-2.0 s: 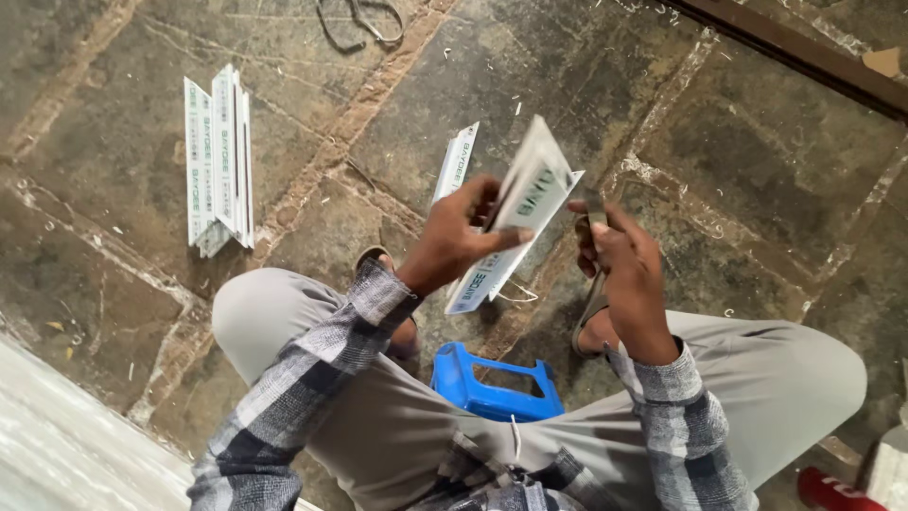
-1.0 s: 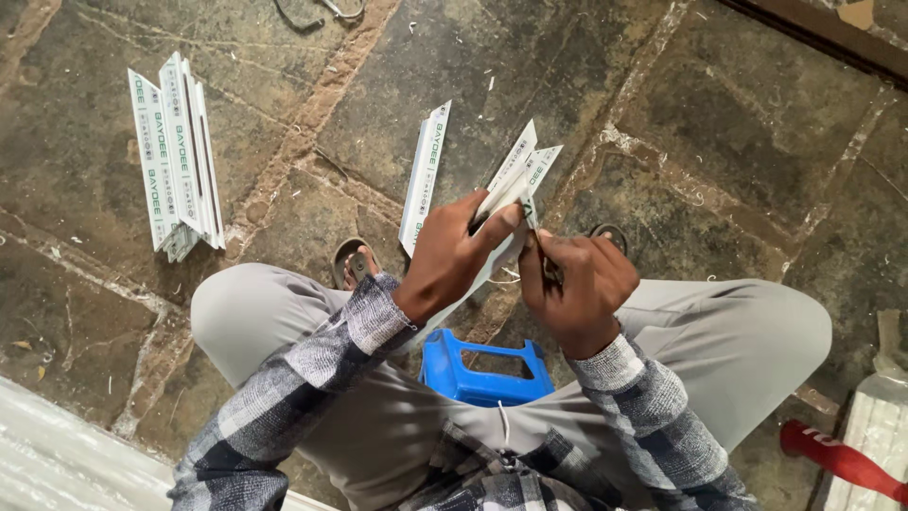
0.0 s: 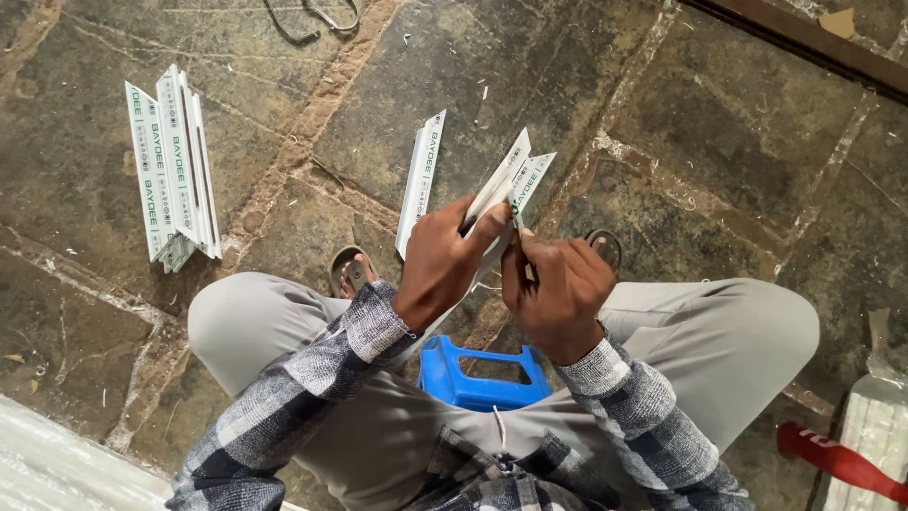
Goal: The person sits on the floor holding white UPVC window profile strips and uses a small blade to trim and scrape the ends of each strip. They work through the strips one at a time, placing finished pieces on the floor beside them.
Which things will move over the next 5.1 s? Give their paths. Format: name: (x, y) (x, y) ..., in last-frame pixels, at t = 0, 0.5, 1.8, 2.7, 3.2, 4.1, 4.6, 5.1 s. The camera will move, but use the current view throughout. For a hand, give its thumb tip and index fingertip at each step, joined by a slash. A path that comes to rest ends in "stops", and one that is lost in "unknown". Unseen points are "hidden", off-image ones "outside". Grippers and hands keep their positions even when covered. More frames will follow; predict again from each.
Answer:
small blade with taped handle: (521, 241) (573, 227) (555, 199) (579, 195) (579, 188) (594, 172) (629, 178) (670, 184)
white mitred UPVC profile strip: (471, 255) (484, 202) (491, 212) (516, 215) (515, 205) (527, 211) (522, 230) (556, 222)
left hand: (500, 208)/(493, 223) (503, 132)/(496, 163) (521, 147)/(516, 172) (531, 149)/(529, 170) (531, 132)/(532, 159) (558, 150)/(547, 173) (556, 162)/(541, 179) (580, 196)/(544, 211)
right hand: (512, 239)/(523, 243) (565, 215)/(575, 207) (557, 213)/(546, 205) (581, 211)/(570, 201) (582, 205)/(571, 196) (595, 184)/(588, 179) (602, 195)/(601, 170) (622, 184)/(637, 179)

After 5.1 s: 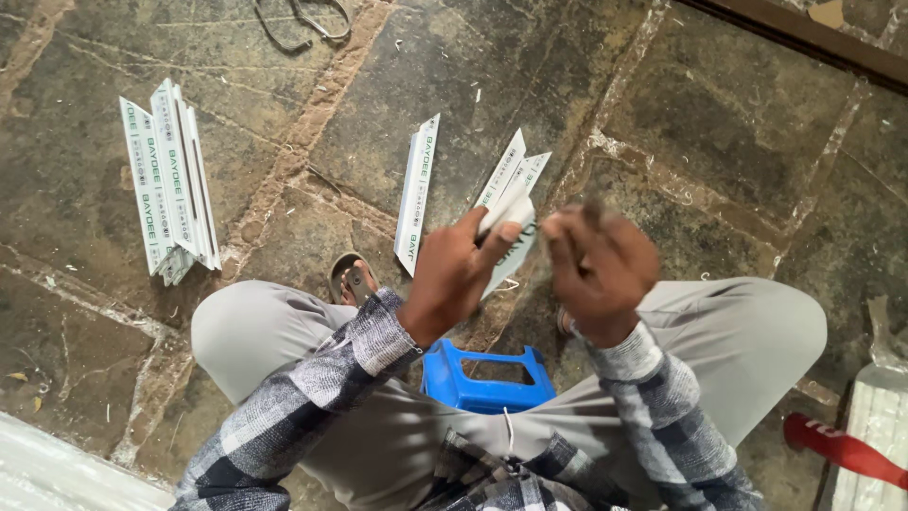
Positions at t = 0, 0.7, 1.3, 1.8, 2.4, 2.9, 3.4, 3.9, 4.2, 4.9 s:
small blade with taped handle: (592, 216) (565, 227) (550, 200) hidden hidden (555, 166) (722, 170) (729, 213) (728, 240) (742, 250)
white mitred UPVC profile strip: (499, 248) (471, 220) (460, 156) (507, 169) (503, 205) (403, 169) (413, 180) (424, 181) (422, 189) (425, 193)
white mitred UPVC profile strip: (416, 194) (416, 194) (416, 194) (416, 194) (416, 194) (416, 194) (416, 194) (493, 100) (487, 135) (482, 161)
left hand: (515, 225)/(493, 237) (504, 285)/(547, 257) (529, 311)/(559, 299) (530, 313)/(562, 301) (510, 275)/(481, 203) (418, 177)/(394, 153) (404, 185)/(403, 167) (459, 197)/(404, 166) (459, 209)/(405, 170) (462, 213)/(408, 172)
right hand: (550, 215)/(562, 211) (574, 193)/(548, 212) (555, 217)/(532, 225) (533, 202)/(524, 201) (496, 203)/(496, 200) (563, 167)/(557, 142) (742, 174)/(741, 141) (743, 217)/(743, 189) (738, 245)/(741, 217) (751, 251)/(760, 227)

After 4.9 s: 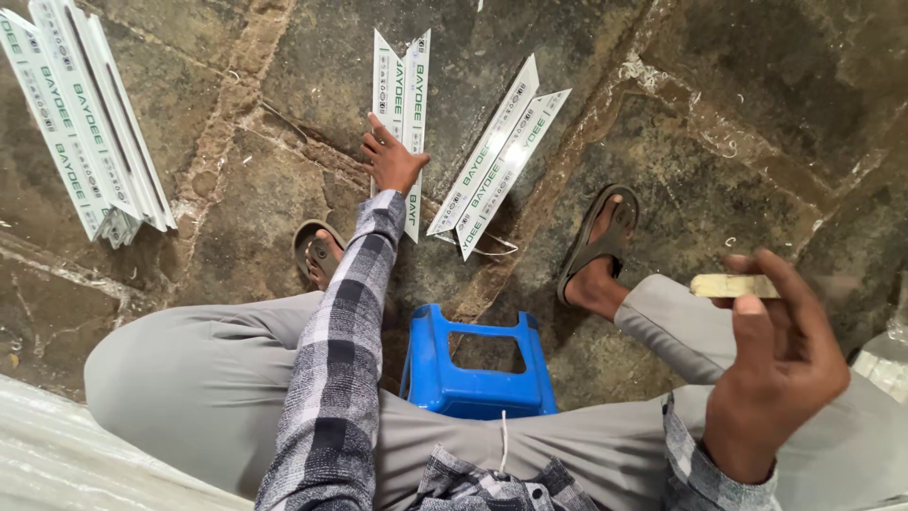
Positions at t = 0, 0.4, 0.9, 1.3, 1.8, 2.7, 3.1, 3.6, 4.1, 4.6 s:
small blade with taped handle: (738, 285) (788, 307) (807, 330) (771, 330) (770, 331) (746, 231) (680, 255) (688, 285) (665, 344) hidden
white mitred UPVC profile strip: (387, 125) (394, 127) (494, 152) (484, 150) (506, 162) (522, 183) stops
white mitred UPVC profile strip: (416, 132) (433, 130) (527, 160) (518, 162) (531, 173) (535, 193) stops
white mitred UPVC profile strip: (79, 108) (79, 108) (79, 108) (79, 108) (79, 108) (144, 115) (248, 72) (407, 134) (424, 152) (474, 274)
white mitred UPVC profile strip: (50, 125) (50, 125) (50, 125) (50, 125) (50, 125) (80, 143) (156, 100) (298, 193) (411, 299) (411, 299)
left hand: (431, 151)/(361, 101) (438, 152)/(372, 101) (529, 197)/(490, 131) (522, 192)/(471, 128) (551, 207)/(515, 136) (187, 150)/(79, 148) (289, 114)/(189, 106) (404, 179)/(375, 134) (426, 205)/(402, 186) (370, 288)/(390, 240)
right hand: (748, 294)/(769, 256) (793, 324)/(817, 287) (812, 354)/(838, 314) (778, 350)/(809, 309) (776, 351)/(804, 316) (717, 233)/(738, 218) (657, 263)/(672, 241) (662, 287)/(679, 259) (635, 352)/(655, 323) (545, 368)/(599, 317)

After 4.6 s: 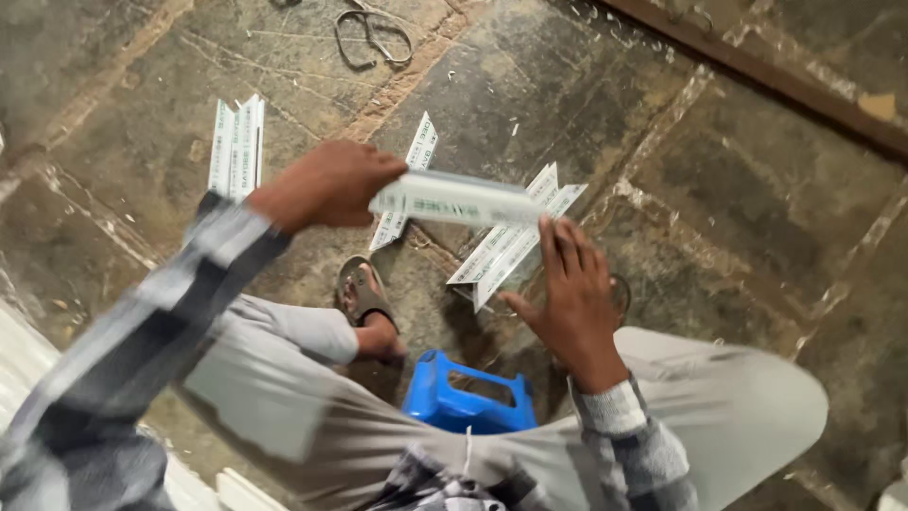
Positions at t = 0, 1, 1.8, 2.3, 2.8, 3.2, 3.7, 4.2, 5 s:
small blade with taped handle: hidden hidden (507, 224) (507, 281) (540, 254) (525, 252) (538, 264) (537, 254) (557, 229)
white mitred UPVC profile strip: hidden (68, 117) (182, 107) (141, 66) (269, 69) hidden (381, 133) (237, 124) hidden
left hand: (372, 213)/(394, 179) (411, 149)/(416, 140) (423, 186)/(428, 179) (342, 123)/(351, 115) (427, 188)/(430, 181) (446, 209)/(444, 199) (449, 221)/(448, 214) (407, 182)/(404, 174) (443, 207)/(443, 202)
right hand: (507, 292)/(547, 220) (575, 209)/(613, 154) (502, 239)/(515, 237) (498, 286)/(505, 280) (518, 254)/(527, 231) (510, 248)/(524, 228) (524, 248)/(534, 243) (518, 252)/(535, 247) (538, 227)/(538, 214)

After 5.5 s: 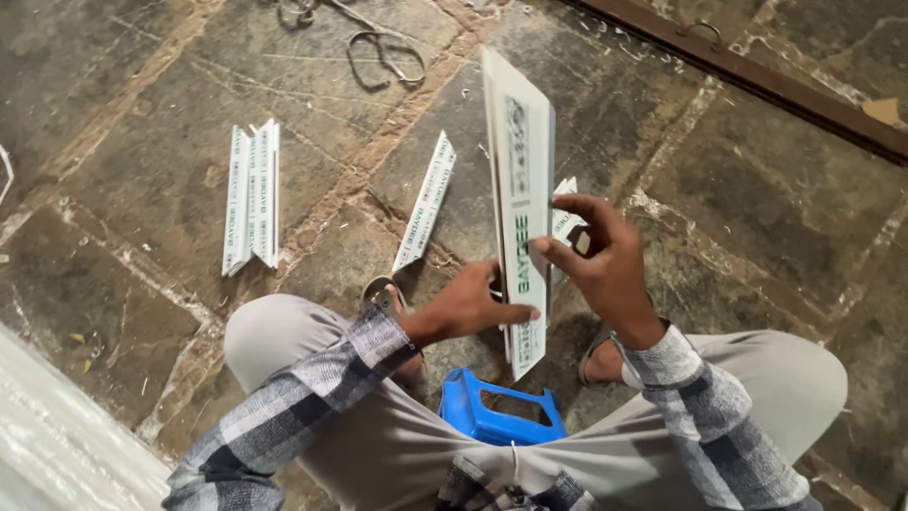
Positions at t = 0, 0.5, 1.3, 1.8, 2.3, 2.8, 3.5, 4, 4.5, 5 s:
small blade with taped handle: (582, 243) hidden hidden hidden (567, 252) (589, 261) (559, 243) (555, 250) (560, 255) (553, 252)
white mitred UPVC profile strip: (521, 213) (547, 185) (409, 174) (377, 147) (347, 125) (333, 153) (294, 181) (302, 183) (308, 184) (303, 195)
left hand: (528, 316)/(530, 278) (516, 290)/(510, 241) (386, 154)/(391, 130) (358, 135)/(356, 127) (439, 176)/(435, 150) (430, 191)/(428, 149) (480, 215)/(457, 174) (490, 228)/(474, 186) (497, 233)/(487, 193) (494, 231)/(479, 190)
right hand: (541, 241)/(555, 205) (567, 232)/(586, 200) (642, 253)/(593, 218) (547, 251)/(537, 221) (604, 218)/(520, 212) (657, 221)/(543, 230) (552, 247)/(561, 231) (544, 253)/(553, 235) stops

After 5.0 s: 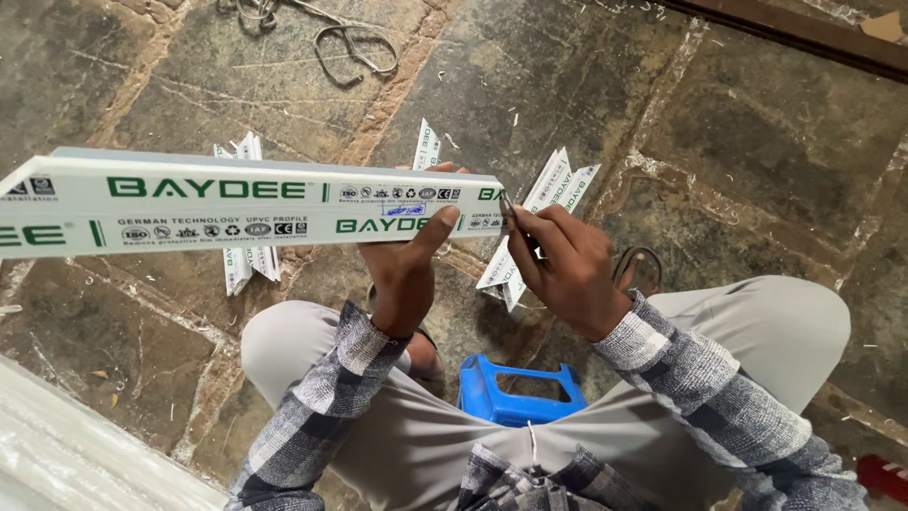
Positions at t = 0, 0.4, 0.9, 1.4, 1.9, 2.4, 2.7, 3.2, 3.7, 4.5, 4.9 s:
small blade with taped handle: (516, 223) (509, 231) (506, 224) (528, 209) (529, 192) (523, 190) (521, 194) (521, 193) (537, 199) (520, 219) (514, 226)
white mitred UPVC profile strip: (248, 203) (221, 167) (190, 136) (267, 127) (262, 139) (255, 143) (254, 147) (255, 147) (257, 143) (258, 157) (258, 158)
left hand: (451, 211)/(433, 172) (418, 190)/(414, 168) (367, 166)/(357, 144) (448, 189)/(448, 157) (459, 203)/(456, 164) (454, 205)/(451, 165) (453, 207)/(448, 168) (453, 206)/(448, 169) (459, 203)/(438, 155) (466, 204)/(433, 155) (462, 198)/(427, 151)
right hand: (511, 226)/(517, 210) (498, 231)/(501, 216) (499, 228)/(501, 221) (523, 208)/(522, 195) (532, 191)/(523, 182) (529, 193)/(522, 183) (524, 198)/(522, 184) (525, 197)/(523, 185) (543, 202)/(537, 190) (516, 216)/(525, 189) (509, 219)/(519, 207)

